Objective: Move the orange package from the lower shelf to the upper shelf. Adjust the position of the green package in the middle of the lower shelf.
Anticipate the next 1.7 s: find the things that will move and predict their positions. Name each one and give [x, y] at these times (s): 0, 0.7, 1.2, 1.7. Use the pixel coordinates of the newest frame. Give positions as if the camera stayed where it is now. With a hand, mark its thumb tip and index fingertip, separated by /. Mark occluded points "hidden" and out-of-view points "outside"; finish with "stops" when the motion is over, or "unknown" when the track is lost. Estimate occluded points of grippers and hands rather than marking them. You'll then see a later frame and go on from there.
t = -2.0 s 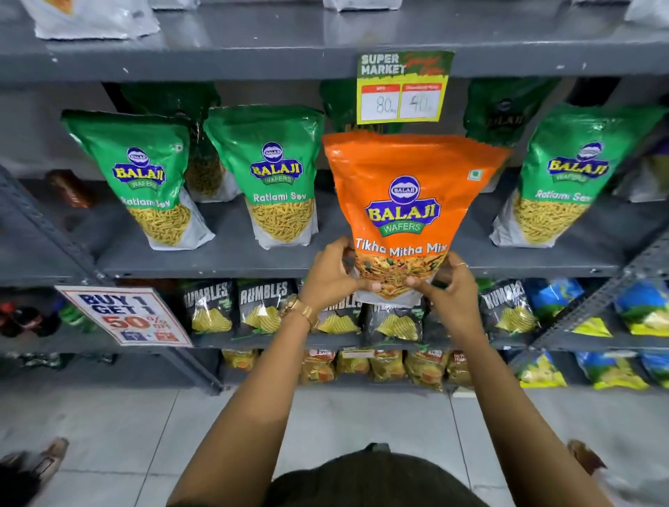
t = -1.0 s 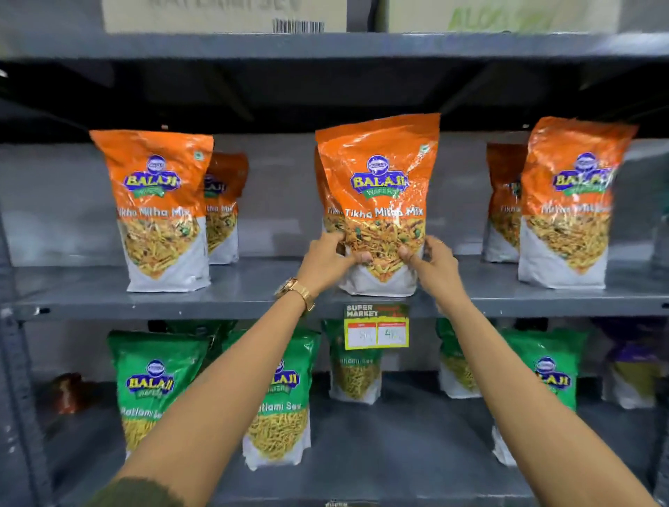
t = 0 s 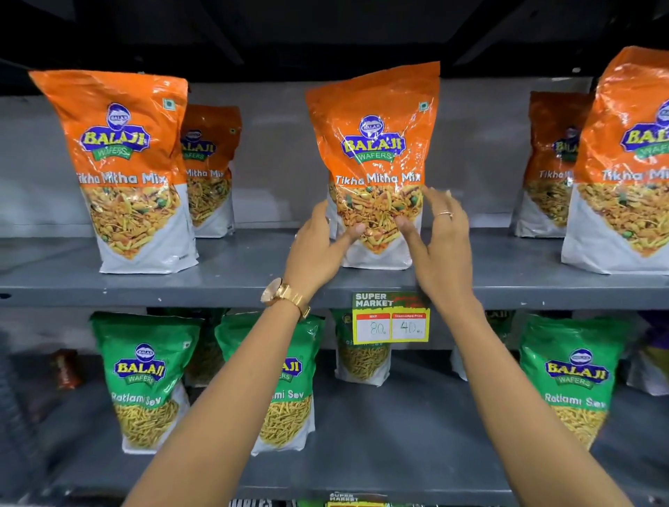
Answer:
green Balaji Ratlami Sev package: [284, 385] [274, 376] [309, 379] [373, 377]
orange Balaji Tikha Mitha Mix package: [374, 167] [377, 194] stops
left hand: [363, 225]/[334, 203] [265, 397]/[226, 384] [301, 411]/[290, 404] [368, 412]/[348, 401]
right hand: [400, 216]/[416, 193] [290, 399]/[320, 373] [316, 418]/[329, 399] [380, 414]/[391, 397]

